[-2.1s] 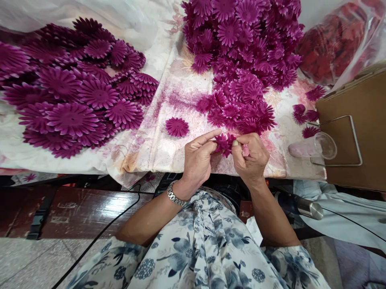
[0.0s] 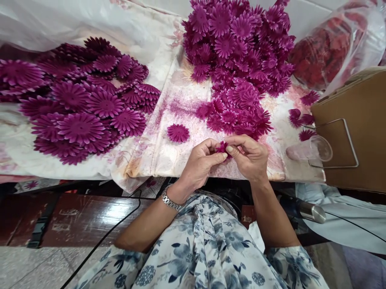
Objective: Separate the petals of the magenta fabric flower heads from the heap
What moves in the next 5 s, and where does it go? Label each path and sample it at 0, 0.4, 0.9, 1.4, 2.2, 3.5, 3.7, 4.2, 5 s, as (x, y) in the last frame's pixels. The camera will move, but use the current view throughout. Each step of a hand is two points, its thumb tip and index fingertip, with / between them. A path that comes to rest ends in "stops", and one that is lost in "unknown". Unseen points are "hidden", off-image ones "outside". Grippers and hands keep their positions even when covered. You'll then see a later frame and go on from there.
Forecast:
small magenta fabric petal stack: (223, 149) (218, 146) (221, 147) (213, 141) (219, 145) (225, 147) (222, 144) (243, 142) (236, 150)
single magenta petal layer: hidden hidden hidden hidden hidden (242, 145) (268, 136) hidden hidden
left hand: (231, 155)/(222, 151) (220, 147)/(219, 144) (223, 144)/(221, 142) (222, 142)/(216, 146) (220, 147)/(220, 147) (223, 141)/(222, 147) (219, 137)/(216, 141) (239, 144)/(243, 139) (234, 149)/(233, 149)
right hand: (228, 146)/(224, 142) (228, 143)/(219, 139) (232, 145)/(230, 142) (225, 151)/(221, 150) (221, 149)/(225, 148) (247, 141)/(244, 143) (267, 136)/(264, 141) (249, 144)/(242, 144) (237, 150)/(235, 151)

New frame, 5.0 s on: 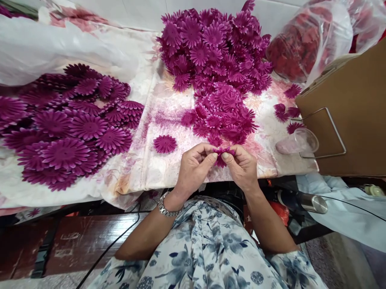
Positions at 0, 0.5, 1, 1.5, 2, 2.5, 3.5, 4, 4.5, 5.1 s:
small magenta fabric petal stack: (221, 155) (221, 153) (218, 155) (204, 150) (211, 150) (212, 151) (209, 156) (210, 159) (218, 159) (213, 160)
left hand: (218, 154)/(218, 154) (224, 161)/(224, 160) (220, 158)/(213, 157) (207, 145)/(194, 148) (216, 152)/(209, 153) (214, 154)/(210, 159) (216, 159)/(210, 162) (209, 161)/(211, 163) (213, 160)/(214, 157) (214, 161)/(213, 163)
right hand: (222, 154)/(222, 155) (220, 154)/(227, 164) (225, 154)/(222, 158) (246, 138)/(242, 141) (216, 154)/(215, 149) (215, 158)/(216, 159) (220, 159)/(218, 160) (218, 161)/(214, 166) (223, 159)/(218, 152) (216, 163)/(213, 156)

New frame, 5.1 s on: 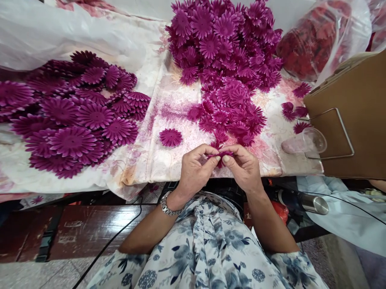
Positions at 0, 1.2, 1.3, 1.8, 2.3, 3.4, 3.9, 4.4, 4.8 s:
small magenta fabric petal stack: (220, 155) (221, 158) (218, 155) (197, 144) (211, 151) (215, 152) (211, 154) stops
left hand: (221, 156)/(220, 158) (223, 160)/(217, 159) (220, 157)/(212, 154) (198, 145)/(189, 140) (211, 152)/(209, 151) (219, 155)/(218, 155) (210, 149)/(207, 159) (214, 155)/(212, 165) (210, 149)/(209, 154)
right hand: (223, 158)/(219, 151) (231, 156)/(229, 162) (234, 153)/(231, 160) (254, 137)/(248, 140) (217, 154)/(217, 155) (222, 156)/(217, 156) (225, 158)/(219, 154) (219, 157)/(219, 160) (224, 160)/(222, 162)

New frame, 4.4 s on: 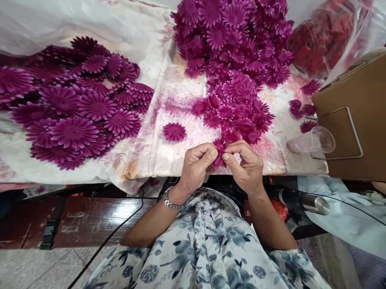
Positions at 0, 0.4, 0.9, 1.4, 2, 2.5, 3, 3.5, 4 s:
small magenta fabric petal stack: (220, 153) (219, 151) (219, 137) hidden hidden hidden hidden hidden hidden
bunch of loose magenta petals: (239, 106) (239, 106) (239, 106) (239, 106) (234, 111) (224, 100) (223, 102) outside outside
left hand: (220, 151)/(216, 161) (216, 145)/(214, 150) (215, 137)/(216, 130) (206, 138)/(209, 130) (221, 147)/(221, 125) (209, 146)/(211, 134) (172, 147)/(181, 139) (155, 137)/(154, 120) (168, 139)/(162, 116)
right hand: (224, 154)/(223, 156) (229, 157)/(227, 159) (252, 134)/(251, 123) (225, 138)/(218, 136) (235, 146)/(259, 107) (218, 114)/(224, 78) (227, 106)/(223, 100) outside outside

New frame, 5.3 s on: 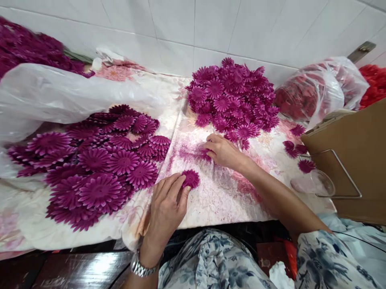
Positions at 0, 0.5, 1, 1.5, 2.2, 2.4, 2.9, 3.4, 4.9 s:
round magenta fabric petal stack: (191, 179) (191, 179) (191, 184) (203, 190) (233, 192) (236, 192) (231, 189) (232, 188) (228, 187)
small clump of magenta petals: (206, 153) (240, 62) hidden hidden hidden hidden hidden hidden hidden
single magenta petal layer: hidden hidden hidden hidden hidden hidden (257, 174) (249, 157) (249, 157)
left hand: (186, 188)/(187, 177) (186, 187)/(187, 175) (184, 189)/(189, 184) (198, 205)/(188, 180) (241, 199)/(241, 197) (250, 199)/(246, 201) (235, 191)/(234, 188) (241, 191)/(237, 198) (236, 189)/(235, 192)
right hand: (208, 152)/(204, 153) (238, 59)/(232, 64) (206, 150)/(206, 157) (208, 190)/(202, 177) (238, 194)/(236, 195) (243, 191)/(240, 196) (263, 170)/(259, 173) (236, 187)/(235, 193) (230, 188)/(232, 191)

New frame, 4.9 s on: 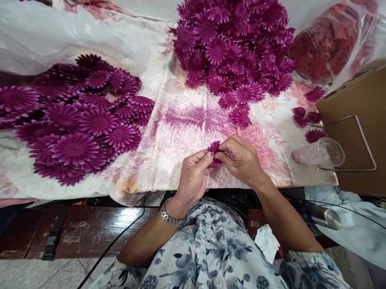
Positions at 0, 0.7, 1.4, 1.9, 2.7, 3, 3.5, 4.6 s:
left hand: (219, 152)/(219, 157) (220, 151)/(218, 160) (218, 151)/(219, 158) (211, 148)/(212, 154) (210, 148)/(212, 147) (213, 149)/(213, 148) (209, 148)/(211, 150) (218, 157)/(218, 161)
right hand: (215, 153)/(218, 157) (214, 155)/(219, 157) (214, 153)/(220, 157) (230, 143)/(230, 147) (305, 160)/(315, 153) (326, 160)/(342, 149) (257, 147)/(260, 161) (222, 152)/(222, 155)

